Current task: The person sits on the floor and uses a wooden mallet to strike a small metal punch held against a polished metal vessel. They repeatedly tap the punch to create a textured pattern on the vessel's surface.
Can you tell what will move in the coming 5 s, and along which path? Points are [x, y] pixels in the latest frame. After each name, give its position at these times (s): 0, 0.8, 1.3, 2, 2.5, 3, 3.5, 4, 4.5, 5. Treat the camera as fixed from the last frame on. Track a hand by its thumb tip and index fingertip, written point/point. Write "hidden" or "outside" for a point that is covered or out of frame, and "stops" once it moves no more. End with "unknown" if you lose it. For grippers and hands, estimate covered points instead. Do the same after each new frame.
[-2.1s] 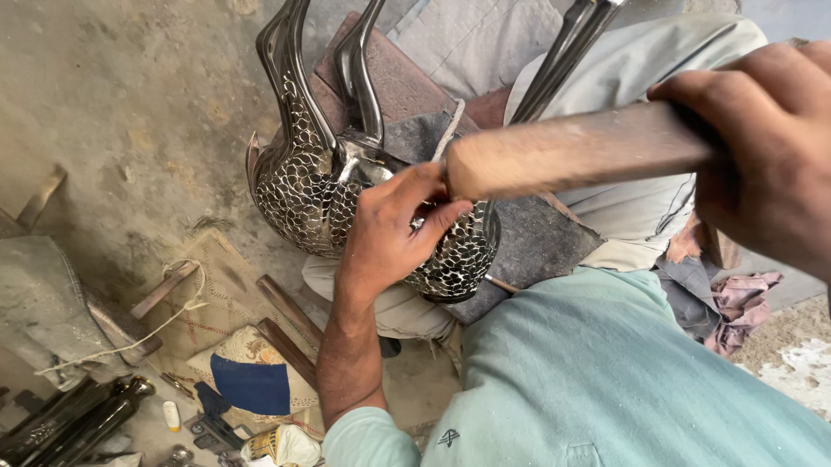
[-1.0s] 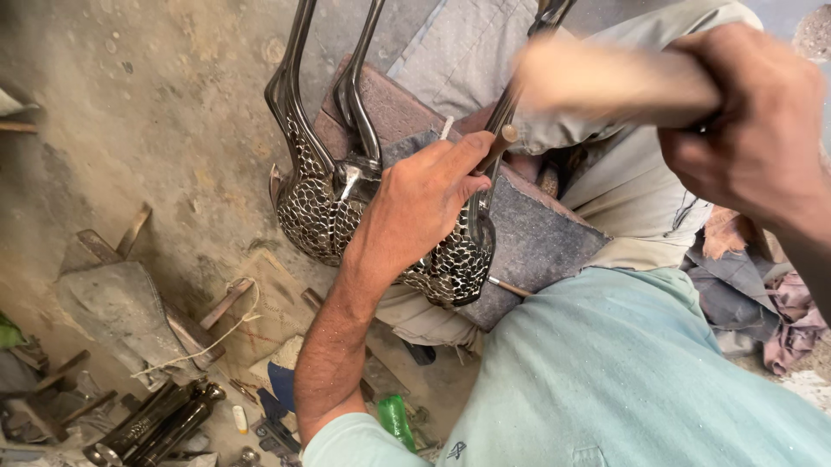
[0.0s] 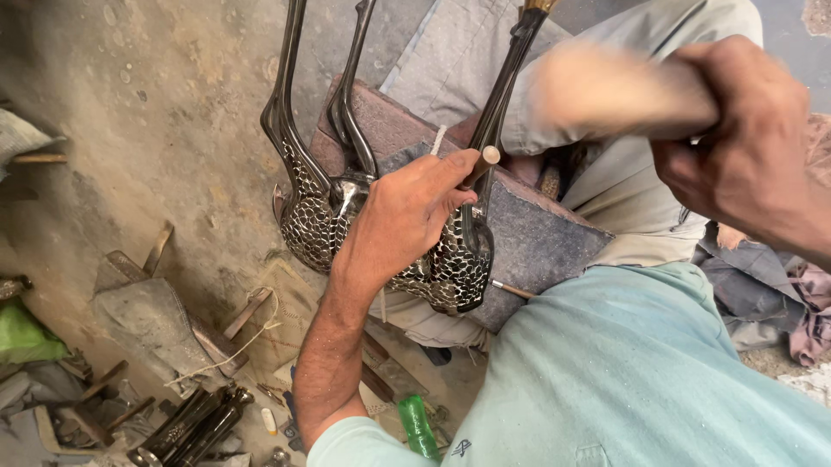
wooden mallet stick: [656, 96] [731, 57] [646, 126] [743, 70] [753, 59] [776, 85] [785, 59] [694, 64] [699, 75] [661, 93]
small metal punch with brown handle: [480, 169] [491, 166] [495, 158] [500, 146] [503, 142] [512, 147] [515, 143] [492, 130] [521, 134] [520, 128]
left hand: [466, 195]/[472, 151] [477, 193]/[484, 150] [470, 181]/[494, 140] [475, 171]/[495, 129] [471, 168]/[495, 127] [481, 173]/[501, 134] [489, 167]/[508, 126] [474, 152]/[494, 107] [496, 164]/[513, 117] [504, 159]/[517, 112]
right hand: [668, 130]/[654, 78] [661, 120]/[679, 73] [655, 127]/[680, 120] [678, 133]/[699, 80] [673, 131]/[700, 85] [685, 118]/[720, 70] [669, 128]/[687, 84] [694, 118]/[720, 55] [704, 121]/[708, 58] [683, 125]/[694, 63]

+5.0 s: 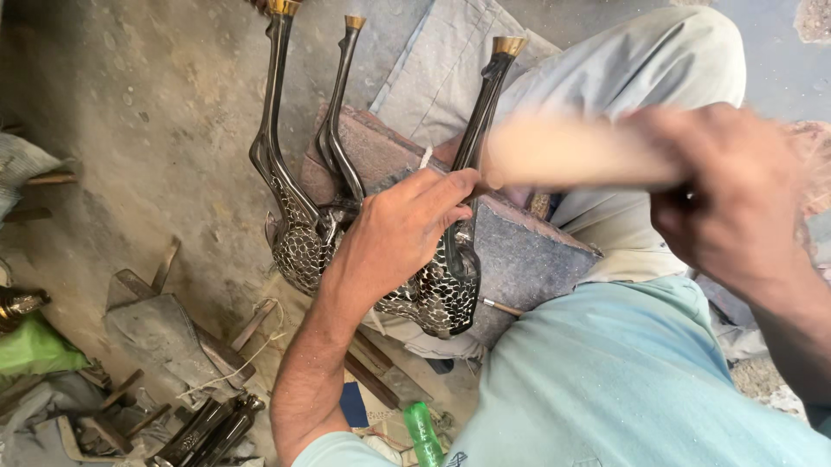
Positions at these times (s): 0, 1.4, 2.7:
wooden mallet stick: [617, 152] [765, 97] [768, 70]
small metal punch with brown handle: [482, 185] hidden [416, 113]
left hand: [469, 214]/[477, 171] [475, 205]/[481, 159] [450, 144]/[427, 120]
right hand: [641, 181]/[645, 127] [659, 176]/[695, 96] [681, 129]/[737, 62]

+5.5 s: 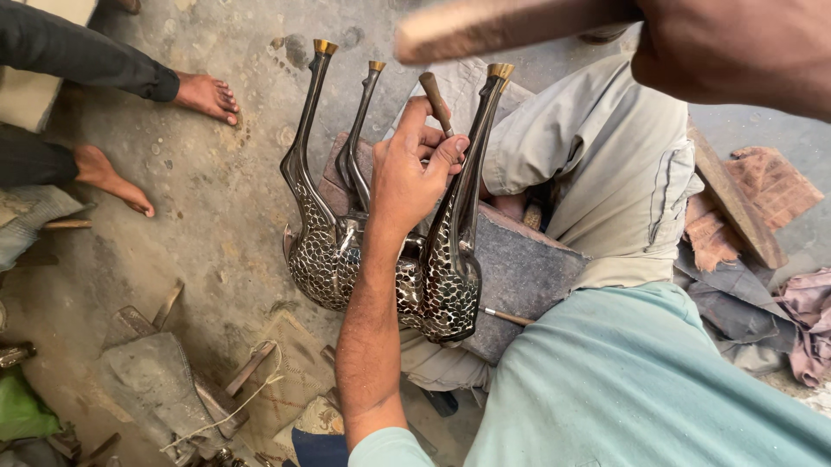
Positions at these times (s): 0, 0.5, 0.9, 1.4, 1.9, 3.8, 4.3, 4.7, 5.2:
wooden mallet stick: [545, 22] [576, 7] [523, 12] [537, 35] [515, 22] [523, 20] [543, 35] [565, 80] [620, 90]
small metal punch with brown handle: [439, 105] [436, 107] [436, 109] [435, 112] [435, 116] [436, 129] [448, 145] [459, 150] [428, 178]
left hand: [464, 133]/[445, 110] [462, 136]/[444, 115] [461, 136]/[444, 115] [461, 140]/[443, 123] [460, 144]/[441, 125] [459, 154]/[440, 140] [468, 174]/[448, 139] [470, 177]/[454, 135] [442, 200]/[422, 172]
right hand: [640, 27]/[634, 12] [644, 40]/[638, 26] [636, 40]/[628, 14] [637, 43]/[614, 9] [638, 37]/[606, 4] [614, 34]/outside [637, 54]/outside [632, 91]/[611, 35] [644, 144]/[648, 100]

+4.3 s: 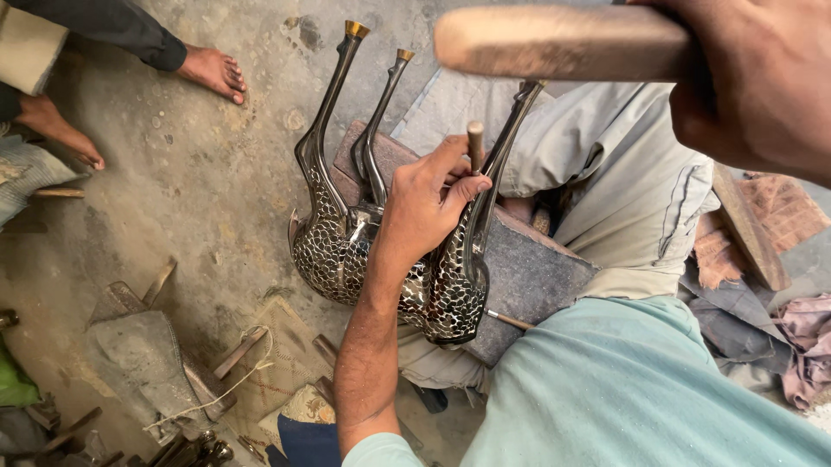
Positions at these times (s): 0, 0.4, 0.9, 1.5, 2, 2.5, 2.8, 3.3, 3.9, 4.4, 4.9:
wooden mallet stick: [591, 43] [607, 92] [658, 106] [631, 197] [620, 217] [624, 144] [565, 109] [518, 88] [535, 105] [520, 133] [467, 175]
small metal punch with brown handle: [476, 148] [488, 154] [455, 181] [345, 382] [342, 331] [407, 230] [403, 231] [408, 227] [396, 232] [399, 236] [397, 239]
left hand: [494, 180]/[477, 142] [496, 183]/[485, 138] [466, 205]/[449, 175] [365, 373]/[344, 369] [373, 337]/[353, 320] [420, 262]/[406, 233] [412, 261]/[400, 231] [412, 256]/[405, 230] [401, 257]/[395, 229] stops
right hand: [688, 72]/[641, 4] [675, 109]/[663, 49] [676, 164]/[686, 119] [592, 223]/[604, 204] [578, 238]/[594, 223] [584, 207]/[608, 172] [549, 158]/[552, 134] [511, 130]/[498, 118] [521, 140]/[500, 123] [528, 161]/[504, 143] [506, 158]/[472, 133]

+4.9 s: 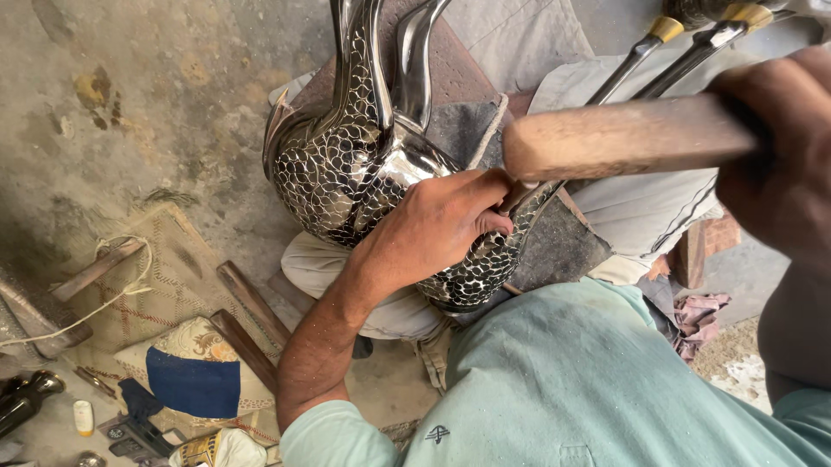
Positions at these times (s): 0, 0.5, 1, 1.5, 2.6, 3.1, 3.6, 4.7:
wooden mallet stick: [649, 137] [675, 132] [646, 166] [662, 188] [705, 241] [719, 254] [723, 258] [720, 335]
small metal punch with brown handle: [517, 196] [515, 200] [510, 212] [522, 226] hidden hidden [564, 336] hidden
left hand: [519, 226]/[516, 187] [514, 230]/[527, 187] [514, 238]/[512, 204] [522, 254]/[521, 220] outside outside [588, 346]/[575, 309] [543, 311]/[553, 307]
right hand: [726, 135]/[713, 87] [718, 142]/[712, 91] [714, 165]/[711, 126] [717, 194]/[736, 154] [666, 264]/[693, 231] [671, 277]/[692, 245] [683, 287]/[710, 250] [746, 346]/[774, 323]

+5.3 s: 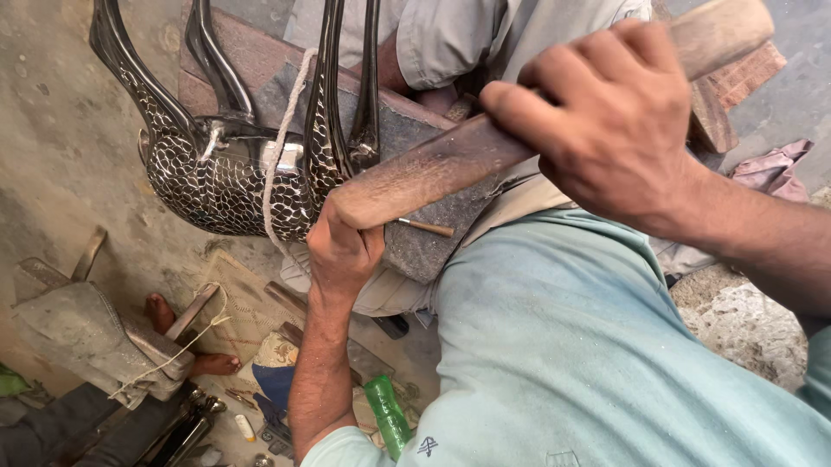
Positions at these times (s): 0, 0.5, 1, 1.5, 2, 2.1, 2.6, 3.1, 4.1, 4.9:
wooden mallet stick: [519, 130] [494, 129] [491, 119] [460, 97] [488, 114] [523, 123] [548, 81] [510, 44] [538, 21] [498, 86]
small metal punch with brown handle: hidden hidden hidden [364, 206] [369, 178] [370, 173] [376, 143] [359, 155] [359, 156] hidden
left hand: [379, 203]/[349, 189] [378, 200]/[350, 182] [382, 199]/[354, 181] [381, 200]/[354, 182] [379, 205]/[359, 183] [384, 198]/[355, 173] [396, 153]/[378, 129] [381, 163]/[367, 137] [380, 167]/[367, 135] [372, 173]/[360, 140]
right hand: [542, 121]/[504, 83] [512, 119]/[495, 83] [526, 119]/[495, 69] [509, 111]/[474, 67] [545, 118]/[507, 68] [565, 122]/[528, 76] [578, 142]/[568, 72] [572, 88]/[554, 10] [557, 92]/outside [557, 104]/[533, 22]

